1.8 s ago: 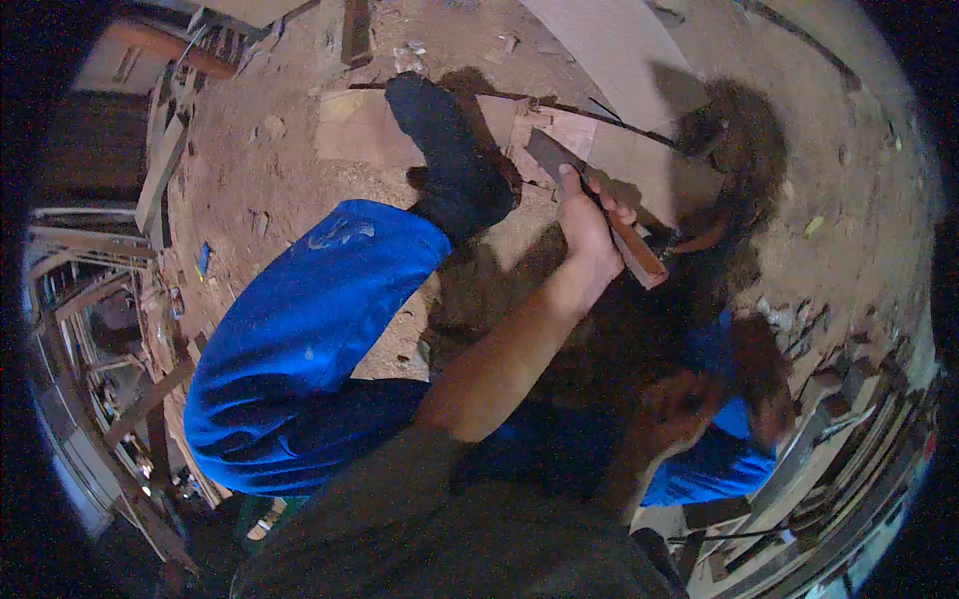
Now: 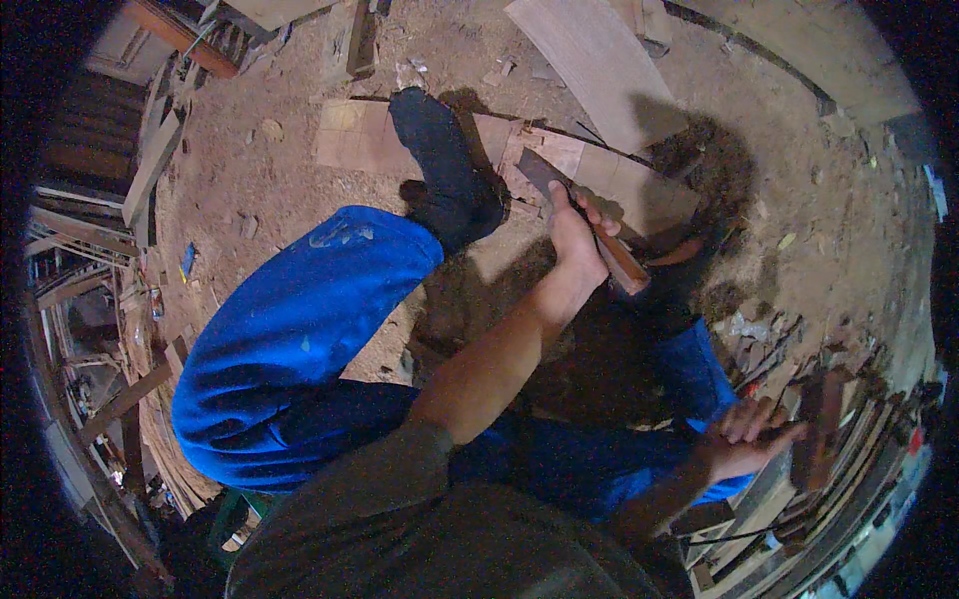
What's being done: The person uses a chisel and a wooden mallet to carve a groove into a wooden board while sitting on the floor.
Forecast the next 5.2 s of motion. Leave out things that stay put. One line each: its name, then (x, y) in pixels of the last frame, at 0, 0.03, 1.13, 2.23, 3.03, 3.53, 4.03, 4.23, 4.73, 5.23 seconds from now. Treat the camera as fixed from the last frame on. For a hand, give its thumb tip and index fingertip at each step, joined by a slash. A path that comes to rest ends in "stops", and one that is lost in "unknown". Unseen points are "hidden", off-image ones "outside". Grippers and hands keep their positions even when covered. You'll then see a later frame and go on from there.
wooden-handled chisel: (586, 219) (585, 219) (585, 223) (582, 229) (580, 226) (566, 222) stops
wooden mallet: (818, 430) (806, 432) (707, 368) (803, 436) (770, 434) (686, 355) (745, 358) (795, 436) (666, 333) (700, 393)
right hand: (799, 430)/(776, 422) (778, 420)/(754, 413) (655, 378)/(638, 391) (766, 428)/(748, 418) (709, 404)/(689, 403) (638, 359)/(622, 363) (720, 384)/(698, 387) (782, 433)/(762, 440) (631, 352)/(610, 357) (699, 389)/(679, 389)

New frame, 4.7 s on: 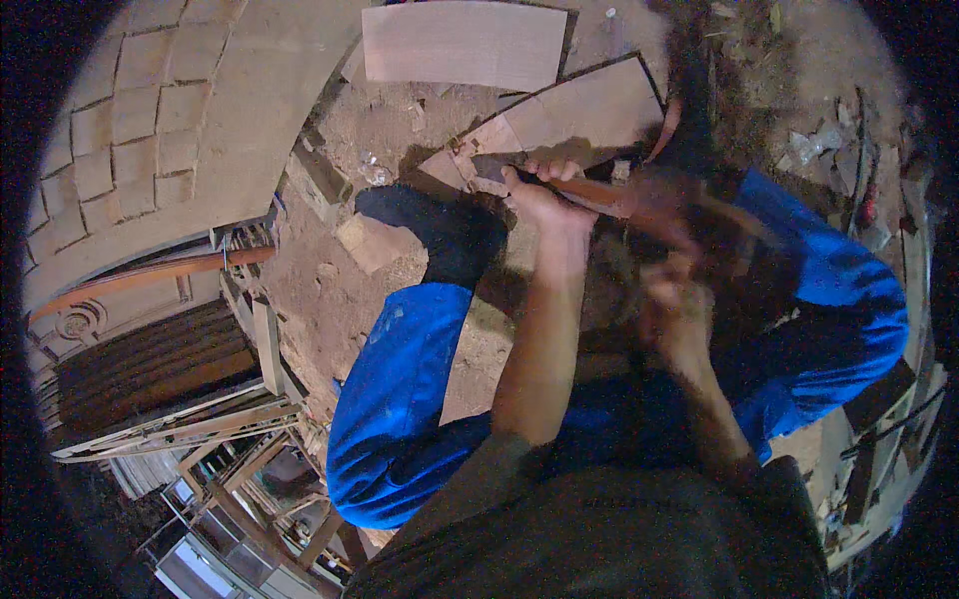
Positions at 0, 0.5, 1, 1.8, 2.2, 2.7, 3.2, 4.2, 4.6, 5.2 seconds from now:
wooden mallet: (701, 222) (765, 275) (814, 274) (817, 318) (688, 229) (712, 232) (690, 243) (694, 234) (837, 284) (773, 253)
right hand: (670, 269)/(660, 285) (759, 271)/(737, 283) (683, 273)/(674, 295) (754, 260)/(730, 279) (666, 267)/(665, 284) (681, 282)/(668, 284) (667, 277)/(668, 288) (662, 303)/(670, 304) (750, 286)/(728, 327) (701, 283)/(698, 290)

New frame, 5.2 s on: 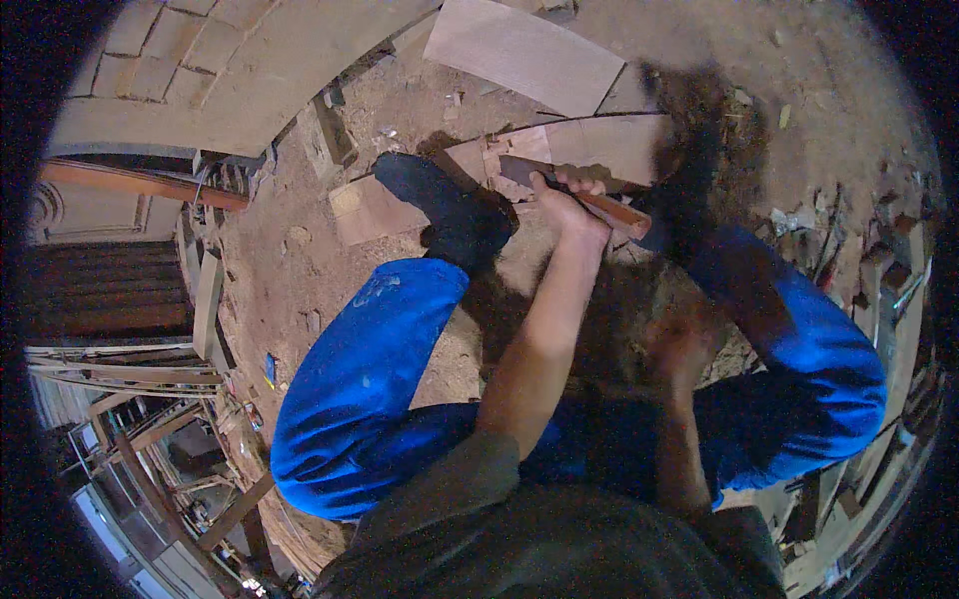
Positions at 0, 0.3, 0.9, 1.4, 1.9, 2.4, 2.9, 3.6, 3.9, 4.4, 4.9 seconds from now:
wooden-handled chisel: (577, 195) (568, 191) (576, 184) (579, 197) (557, 186) (537, 179) (542, 162) (551, 137) (554, 126) stops
wooden mallet: (745, 297) (727, 249) hidden (859, 260) (739, 209) (606, 180) (622, 194) (620, 207) (669, 113) (684, 123) (676, 107)
left hand: (530, 176)/(557, 182) (529, 171)/(555, 178) (612, 180)/(597, 195) (487, 271)/(482, 215) (585, 197)/(590, 188) (572, 212)/(577, 184) (449, 164)/(431, 137) stops
right hand: (678, 314)/(673, 320) (700, 305)/(695, 310) unknown

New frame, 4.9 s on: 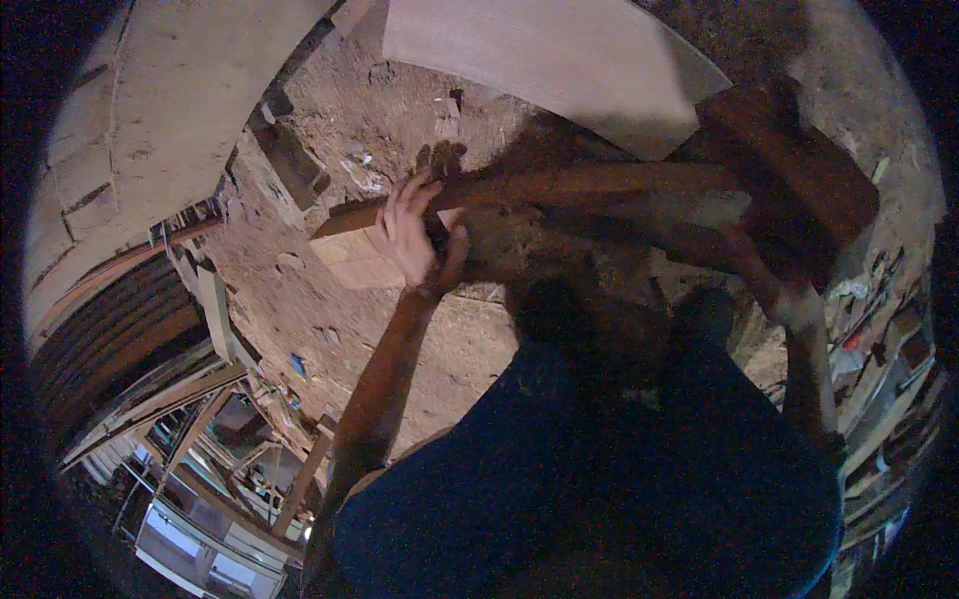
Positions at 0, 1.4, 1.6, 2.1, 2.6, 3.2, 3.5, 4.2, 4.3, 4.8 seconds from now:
wooden-handled chisel: (644, 235) (651, 246) (641, 249) (655, 248) (645, 244) (649, 251) (657, 257) (639, 245) (632, 246) (650, 232)
wooden mallet: (787, 168) (916, 319) (816, 278) (924, 366) (870, 301) (886, 315) (827, 310) (912, 409) (818, 289) (932, 336)
left hand: (462, 215)/(438, 181) (663, 230)/(672, 217) (666, 237)/(679, 225) (664, 234)/(684, 217) (656, 230)/(675, 220) (655, 233)/(672, 222) (658, 240)/(670, 229) (676, 242)/(674, 199) (673, 243)/(679, 204) (664, 219)/(678, 188)
right hand: (747, 250)/(762, 209) (825, 323)/(823, 301) (823, 328)/(822, 307) (888, 354)/(879, 345) (825, 341)/(832, 329) (853, 346)/(846, 329) (817, 340)/(804, 325) (910, 401)/(912, 370) (857, 366)/(853, 344) (908, 356)/(893, 341)

